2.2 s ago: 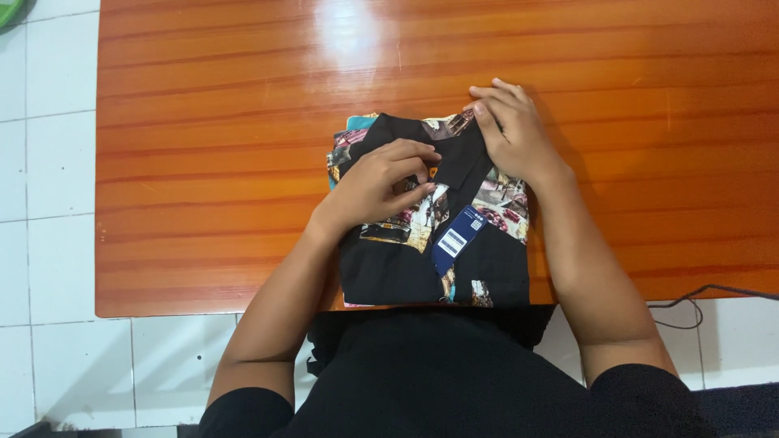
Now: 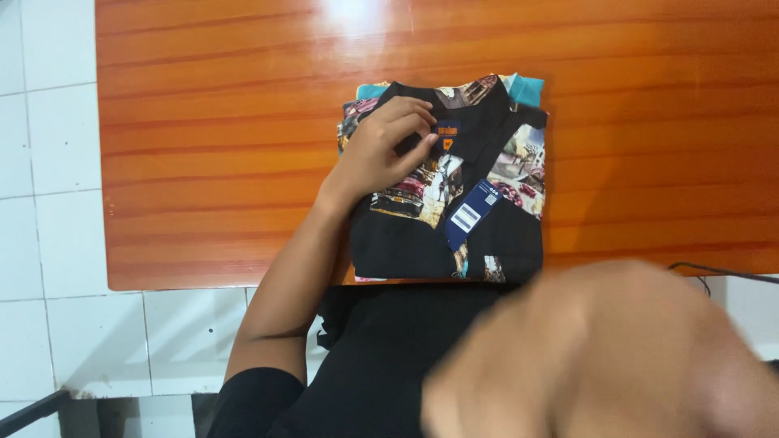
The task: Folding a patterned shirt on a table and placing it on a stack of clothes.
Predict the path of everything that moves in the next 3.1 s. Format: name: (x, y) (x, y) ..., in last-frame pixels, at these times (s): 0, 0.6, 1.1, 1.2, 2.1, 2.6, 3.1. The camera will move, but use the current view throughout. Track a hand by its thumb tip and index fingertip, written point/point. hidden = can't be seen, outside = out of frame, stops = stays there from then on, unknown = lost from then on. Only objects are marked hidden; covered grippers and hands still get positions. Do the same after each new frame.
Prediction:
left hand: (433, 140)/(425, 137) (427, 148)/(427, 126) (444, 139)/(436, 88) (448, 138)/(438, 84) (440, 150)/(438, 110) stops
right hand: outside/(500, 387) (428, 193)/(433, 141) (464, 149)/(476, 98) (461, 151)/(468, 108) (451, 147)/(454, 109) stops

